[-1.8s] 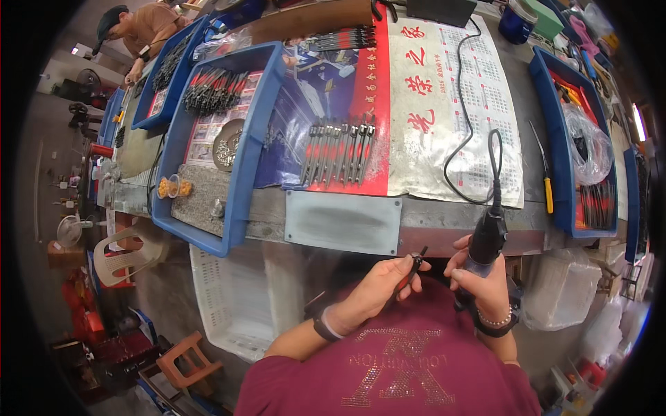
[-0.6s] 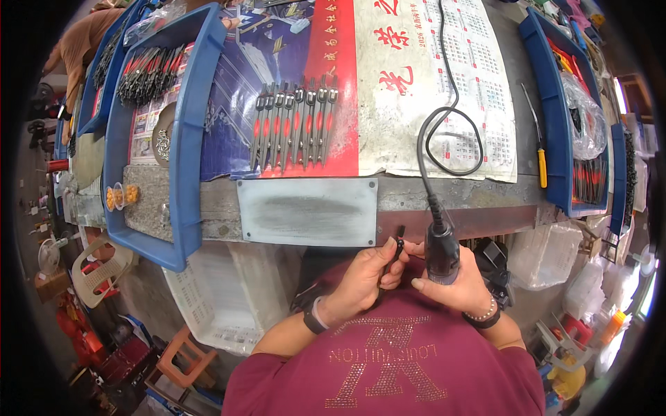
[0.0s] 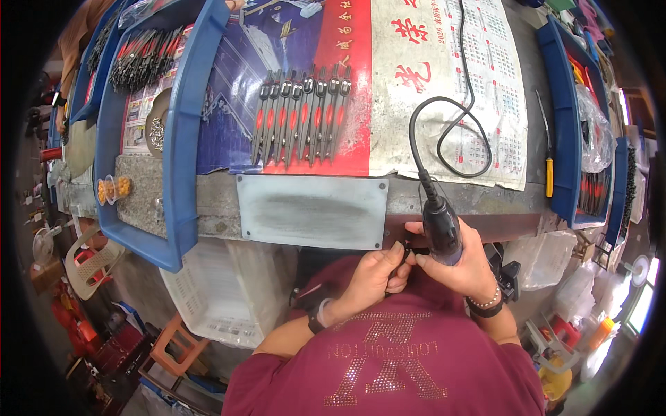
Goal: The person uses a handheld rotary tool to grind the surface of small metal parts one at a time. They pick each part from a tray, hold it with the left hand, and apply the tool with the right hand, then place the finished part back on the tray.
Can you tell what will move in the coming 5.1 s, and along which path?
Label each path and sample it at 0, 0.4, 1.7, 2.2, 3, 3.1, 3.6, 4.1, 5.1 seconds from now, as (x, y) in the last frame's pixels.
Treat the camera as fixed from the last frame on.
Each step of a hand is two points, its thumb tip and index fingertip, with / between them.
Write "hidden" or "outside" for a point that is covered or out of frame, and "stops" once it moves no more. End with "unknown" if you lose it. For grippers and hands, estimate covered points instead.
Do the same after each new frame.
black and blue corded rotary tool: (442, 231) (449, 226) (468, 345) (458, 347) (462, 345) (472, 345) (473, 347) (468, 344) (457, 217)
black and red metal drawing compass: (402, 258) (406, 257) (409, 250) (411, 251) (411, 250) (409, 249) (407, 250) (409, 253) (394, 274)
left hand: (395, 242)/(413, 261) (403, 248)/(415, 264) (412, 259)/(424, 258) (414, 259)/(424, 260) (413, 259)/(422, 262) (412, 257)/(422, 260) (411, 257)/(423, 258) (412, 260)/(422, 263) (396, 243)/(417, 261)
right hand: (418, 257)/(420, 222) (421, 257)/(423, 218) (426, 356)/(476, 332) (414, 348)/(455, 327) (418, 349)/(455, 320) (424, 352)/(472, 321) (425, 350)/(475, 323) (419, 346)/(457, 317) (437, 237)/(427, 212)

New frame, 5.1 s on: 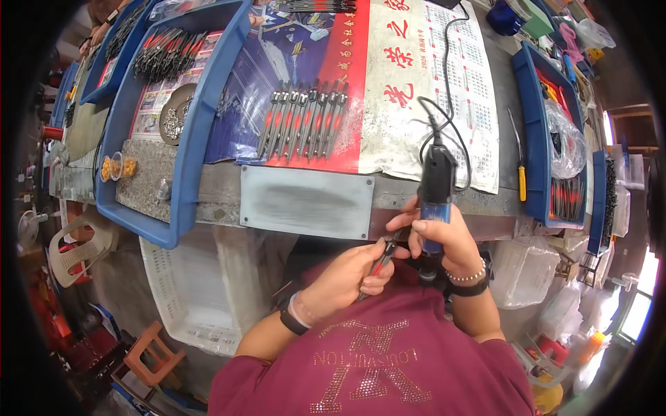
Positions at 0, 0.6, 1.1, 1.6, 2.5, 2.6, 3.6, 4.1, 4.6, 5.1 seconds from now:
black and blue corded rotary tool: (435, 208) (455, 218) (470, 216) (490, 194) (484, 211) (481, 214) (498, 213) (502, 210) (498, 206) (492, 217)
black and red metal drawing compass: (379, 264) (405, 254) (417, 240) (436, 214) (263, 117) (255, 113) (259, 122) stops
left hand: (381, 239)/(400, 256) (401, 255)/(406, 256) (415, 251)/(417, 230) (434, 222)/(434, 205) (263, 126)/(260, 111) (258, 122)/(255, 109) (248, 87)/(247, 86) (322, 18)/(319, 13) (331, 32)/(327, 22) (413, 167)/(416, 144)
right hand: (418, 224)/(409, 207) (439, 239)/(421, 211) (467, 223)/(443, 198) (484, 197)/(465, 179) (467, 224)/(458, 194) (465, 226)/(456, 195) (482, 225)/(471, 198) (487, 222)/(477, 196) (481, 217)/(474, 195) (465, 238)/(463, 209)

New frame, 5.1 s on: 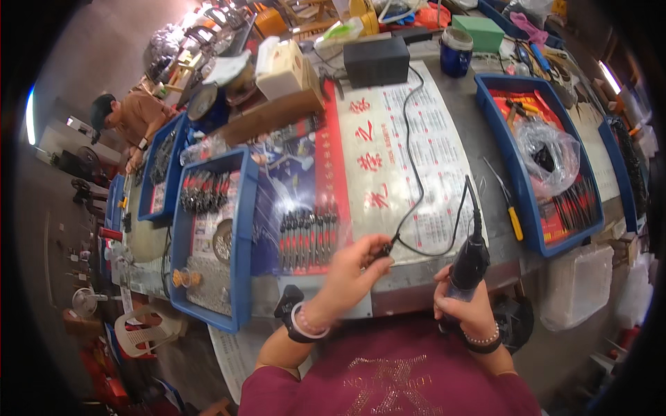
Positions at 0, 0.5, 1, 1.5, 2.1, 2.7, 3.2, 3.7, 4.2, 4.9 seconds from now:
black and blue corded rotary tool: (465, 277) (451, 306) (427, 301) (424, 306) (429, 314) (407, 361) (394, 357) (387, 357) (388, 351) (404, 355)
black and red metal drawing compass: (379, 254) (387, 326) (390, 325) (390, 323) (395, 319) (402, 316) (402, 316) (407, 318) (403, 316) (401, 316)
left hand: (386, 259)/(386, 240) (386, 317)/(401, 322) (385, 311)/(401, 320) (388, 313)/(401, 324) (394, 316)/(410, 320) (404, 321)/(415, 319) (404, 320)/(415, 322) (409, 324)/(417, 324) (405, 320)/(408, 333) (404, 320)/(413, 321)
right hand: (438, 302)/(439, 278) (423, 329)/(428, 302) (404, 320)/(409, 295) (402, 322)/(407, 300) (409, 334)/(414, 308) (392, 377)/(405, 346) (382, 369)/(388, 340) (369, 364)/(380, 340) (372, 363)/(378, 335) (386, 368)/(401, 338)

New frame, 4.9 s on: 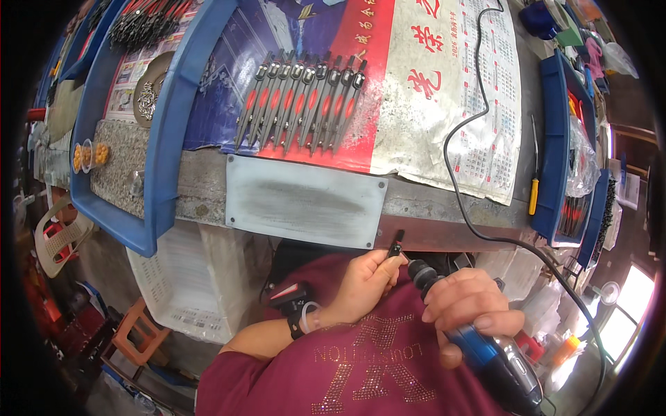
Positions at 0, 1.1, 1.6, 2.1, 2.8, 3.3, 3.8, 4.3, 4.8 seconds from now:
black and blue corded rotary tool: (475, 345) (469, 340) (490, 329) (446, 223) (481, 240) (470, 231) (504, 244) (502, 260) (501, 252)
black and red metal drawing compass: (393, 252) (395, 255) (394, 249) (390, 278) (419, 260) (412, 254) (358, 192) (359, 97) (361, 106)
left hand: (398, 259)/(408, 262) (398, 264)/(407, 267) (398, 257)/(406, 267) (389, 250)/(403, 277) (409, 268)/(417, 248) (399, 264)/(406, 244) (357, 203)/(358, 180) (364, 104)/(347, 94) (353, 88)/(336, 88)
right hand: (428, 354)/(482, 324) (422, 344)/(465, 314) (438, 339)/(490, 299) (430, 243)/(413, 216) (467, 255)/(451, 220) (455, 244)/(442, 207) (491, 256)/(485, 213) (486, 274)/(483, 229) (482, 266)/(480, 225)

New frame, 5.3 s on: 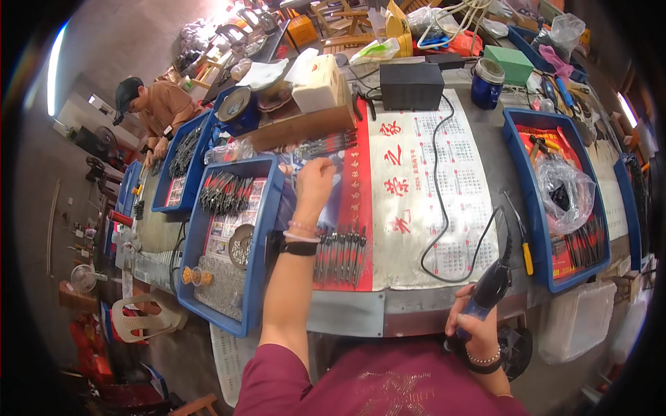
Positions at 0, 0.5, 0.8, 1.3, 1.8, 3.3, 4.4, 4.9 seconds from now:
black and blue corded rotary tool: (478, 307) (477, 296) (470, 303) (469, 313) (467, 332) (449, 324) (411, 374) (414, 347)
black and red metal drawing compass: hidden hidden (342, 147) (390, 190) (402, 344) (405, 341) (410, 340) (410, 340)
left hand: (331, 167)/(328, 163) (343, 161)/(340, 150) (345, 157)/(340, 147) (395, 201)/(390, 186) (405, 335)/(417, 340) (400, 336)/(415, 342) (412, 345)/(421, 347) (414, 343)/(420, 350)
right hand: (458, 318)/(460, 294) (456, 310)/(457, 289) (448, 320)/(450, 297) (445, 330)/(448, 306) (439, 349)/(445, 324) (418, 341)/(429, 315) (392, 387)/(408, 361) (400, 369)/(417, 330)

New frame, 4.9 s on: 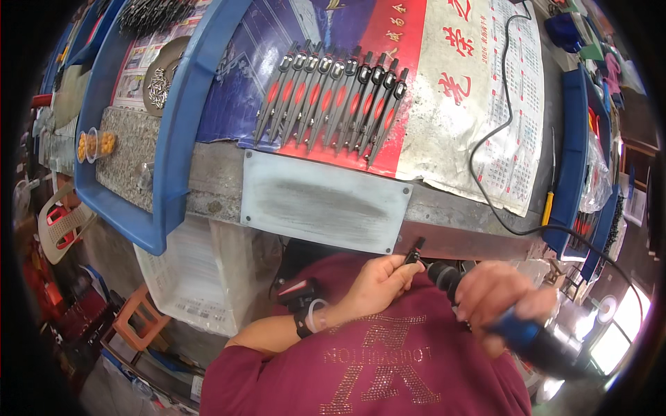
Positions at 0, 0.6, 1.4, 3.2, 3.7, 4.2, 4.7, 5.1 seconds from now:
black and blue corded rotary tool: (514, 327) (484, 352) (494, 350) (529, 314) (474, 236) (509, 235) (515, 247) (522, 251)
black and red metal drawing compass: (410, 258) (412, 261) (410, 258) (407, 261) (414, 289) (401, 269) (404, 249) (420, 215)
left hand: (417, 266)/(421, 275) (418, 268)/(416, 278) (416, 265)/(419, 275) (408, 257)/(421, 268) (418, 273)/(424, 291) (403, 237)/(429, 243) (405, 217)/(428, 212) (431, 195)/(439, 175)
right hand: (472, 351)/(532, 304) (433, 358)/(490, 332) (443, 359)/(501, 327) (477, 314)/(518, 265) (467, 256)/(437, 232) (496, 236)/(484, 209) (506, 250)/(495, 220) (511, 259)/(501, 226)

